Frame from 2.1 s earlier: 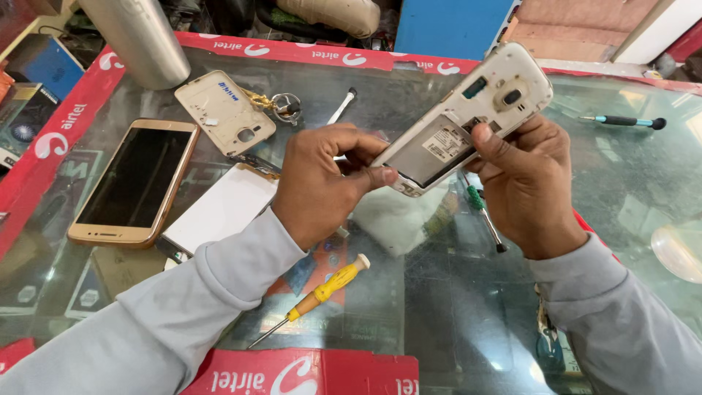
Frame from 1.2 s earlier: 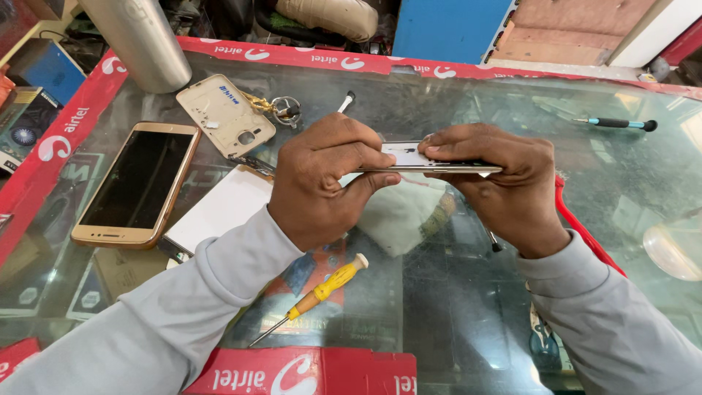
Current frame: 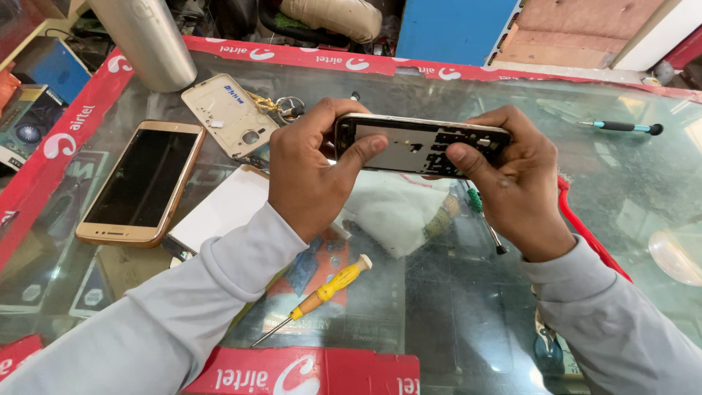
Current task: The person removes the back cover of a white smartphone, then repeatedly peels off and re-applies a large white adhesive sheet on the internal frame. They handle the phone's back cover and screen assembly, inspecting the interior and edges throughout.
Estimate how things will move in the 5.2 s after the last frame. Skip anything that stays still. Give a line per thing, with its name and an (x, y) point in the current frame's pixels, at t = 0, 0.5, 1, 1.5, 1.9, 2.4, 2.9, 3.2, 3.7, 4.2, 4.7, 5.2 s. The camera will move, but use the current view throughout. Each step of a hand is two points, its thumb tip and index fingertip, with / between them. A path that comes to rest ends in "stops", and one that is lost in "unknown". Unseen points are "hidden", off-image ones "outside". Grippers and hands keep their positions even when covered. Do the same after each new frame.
white smartphone body with exposed inner frame: (421, 146) (455, 140) (477, 148) (466, 150) (460, 139) (469, 139) (463, 178) (464, 170) (476, 170) (487, 138) (482, 130) (471, 147)
left hand: (381, 141)/(364, 123) (428, 123)/(415, 111) (463, 138)/(448, 120) (453, 139)/(449, 128) (451, 129)/(440, 121) (460, 144)/(457, 133) (465, 143)/(467, 117) (466, 144)/(468, 121) (474, 143)/(463, 131) (461, 157)/(463, 143) (451, 147)/(444, 120) (432, 133)/(428, 113)
right hand: (452, 149)/(463, 134) (487, 133)/(490, 119) (503, 134)/(505, 130) (503, 130)/(487, 129) (505, 124)/(493, 107) (515, 120)/(503, 101) (478, 148)/(474, 122) (478, 143)/(481, 119) (496, 136)/(496, 128) (509, 116)/(534, 95) (497, 129)/(522, 105) (480, 141)/(489, 125)

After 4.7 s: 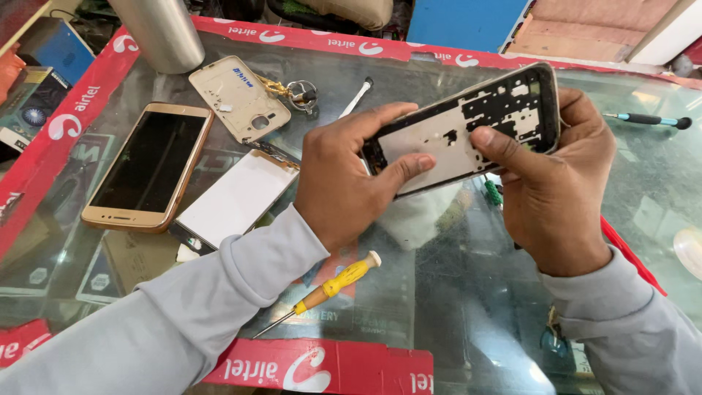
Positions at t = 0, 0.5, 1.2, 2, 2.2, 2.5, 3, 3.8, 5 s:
white smartphone body with exposed inner frame: (461, 133) (450, 153) (447, 149) (470, 193) (478, 198) (486, 192) (461, 191) (448, 206) (457, 211)
left hand: (420, 154)/(411, 118) (399, 134)/(397, 108) (412, 145)/(410, 113) (440, 182)/(442, 112) (448, 188)/(453, 123) (444, 189)/(448, 138) (442, 175)/(445, 151) (448, 191)/(443, 171) (442, 193)/(445, 181)
right hand: (479, 132)/(514, 99) (462, 146)/(473, 125) (446, 168)/(468, 145) (450, 197)/(483, 80) (433, 220)/(473, 106) (439, 195)/(504, 107) (474, 181)/(485, 126) (457, 188)/(460, 168) (482, 181)/(466, 175)

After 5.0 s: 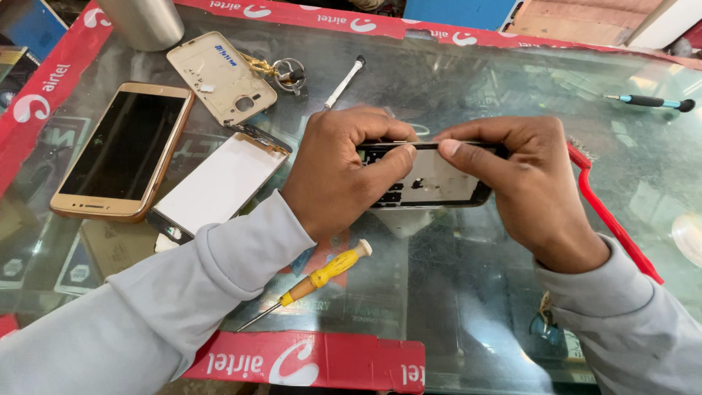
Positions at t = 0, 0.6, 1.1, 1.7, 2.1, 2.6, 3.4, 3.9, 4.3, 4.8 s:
white smartphone body with exposed inner frame: (426, 174) (429, 178) (429, 172) (429, 178) (416, 157) (414, 176) (414, 180) (416, 184) (421, 185) (421, 189)
left hand: (408, 153)/(413, 142) (414, 158)/(420, 143) (410, 151)/(419, 138) (413, 151)/(420, 134) (395, 127)/(401, 110) (424, 153)/(423, 134) (414, 140)/(418, 142) (428, 151)/(431, 139) (429, 169)/(427, 128) (434, 168)/(435, 126)
right hand: (452, 143)/(438, 138) (456, 135)/(445, 144) (439, 155)/(444, 139) (437, 158)/(443, 137) (445, 140)/(454, 110) (440, 153)/(448, 133) (434, 155)/(445, 123) (452, 150)/(447, 128) (470, 142)/(445, 143) (472, 137)/(447, 144)

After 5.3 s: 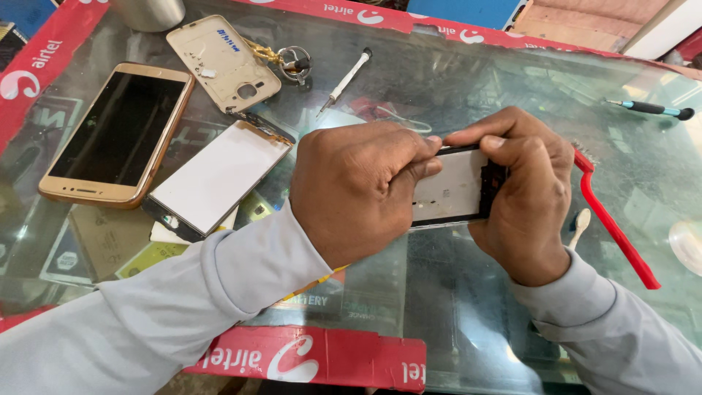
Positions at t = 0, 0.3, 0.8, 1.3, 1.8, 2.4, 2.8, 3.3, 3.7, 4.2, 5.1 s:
white smartphone body with exposed inner frame: (426, 190) (425, 169) (443, 163) (447, 175) (449, 158) (448, 159) (451, 171) (451, 162) (458, 152) (458, 158) (463, 127)
left hand: (430, 161)/(430, 150) (441, 153)/(432, 113) (447, 161)/(439, 103) (450, 165)/(448, 120) (439, 149)/(428, 105) (437, 148)/(427, 118) (438, 158)/(449, 119) (440, 151)/(428, 85) (433, 136)/(419, 100) (434, 131)/(414, 109) (390, 69)/(418, 65)
right hand: (499, 144)/(469, 156) (505, 124)/(477, 125) (466, 156)/(480, 119) (462, 162)/(475, 149) (488, 149)/(503, 126) (480, 150)/(496, 121) (453, 154)/(469, 123) (469, 151)/(483, 120) (473, 149)/(489, 116) (474, 151)/(490, 118) (475, 129)/(502, 97)

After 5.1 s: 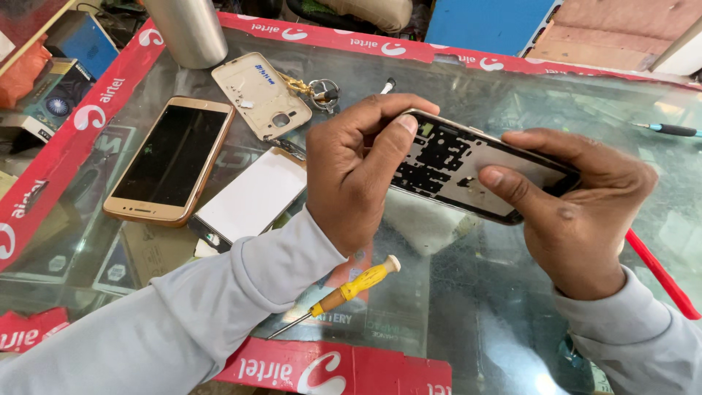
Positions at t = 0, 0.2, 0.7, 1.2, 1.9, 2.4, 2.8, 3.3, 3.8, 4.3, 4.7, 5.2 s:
white smartphone body with exposed inner frame: (476, 167) (473, 168) (459, 158) (452, 130) (448, 130) (438, 130) (444, 131) (451, 133) (447, 138) (445, 139) (451, 151) (415, 134)
left hand: (409, 120)/(434, 116) (405, 120)/(425, 116) (428, 123)/(411, 74) (448, 162)/(447, 120) (441, 150)/(439, 98) (451, 156)/(426, 98) (456, 175)/(430, 102) (456, 179)/(437, 106) (456, 179)/(437, 104) (456, 181)/(437, 109) (462, 191)/(440, 115) (453, 162)/(412, 98)
right hand: (488, 166)/(512, 138) (484, 169)/(508, 139) (501, 154)/(493, 126) (480, 169)/(472, 137) (492, 170)/(471, 148) (469, 196)/(460, 141) (458, 202)/(453, 164) (454, 207)/(451, 167) (469, 178)/(467, 174) (490, 163)/(471, 148) (484, 168)/(487, 167) (474, 165)/(460, 130)

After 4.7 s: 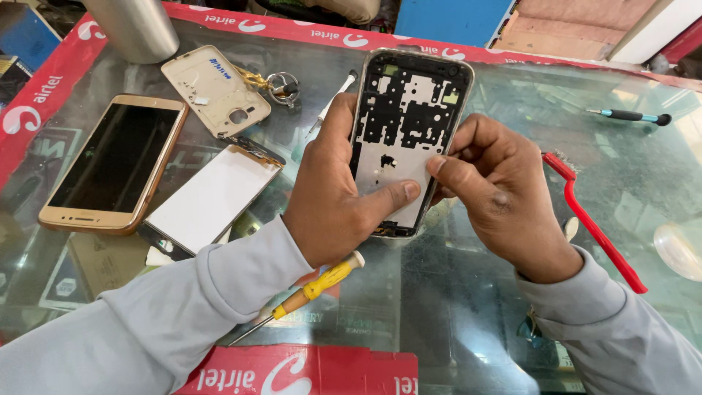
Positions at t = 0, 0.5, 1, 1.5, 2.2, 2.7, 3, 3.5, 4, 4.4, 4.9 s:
white smartphone body with exposed inner frame: (405, 145) (369, 129) (415, 169) (412, 179) (413, 178) (414, 178) (414, 180) (421, 192) (417, 187) stops
left hand: (416, 184)/(391, 110) (405, 156)/(364, 93) (399, 160)/(399, 137) (395, 159)/(396, 148) (393, 161)/(393, 151) (386, 156)/(393, 150) (390, 156)/(395, 148) (403, 167)/(414, 146) (407, 180)/(420, 138) (405, 179)/(419, 138) (407, 180)/(414, 140)
right hand: (438, 160)/(441, 160) (428, 158)/(414, 124) (454, 142)/(458, 120) (429, 161)/(437, 139) (428, 166)/(444, 133) (430, 166)/(444, 132) (434, 169)/(445, 143) (441, 169)/(454, 152) (433, 170)/(445, 143) (430, 171)/(441, 143) (432, 169)/(450, 125)

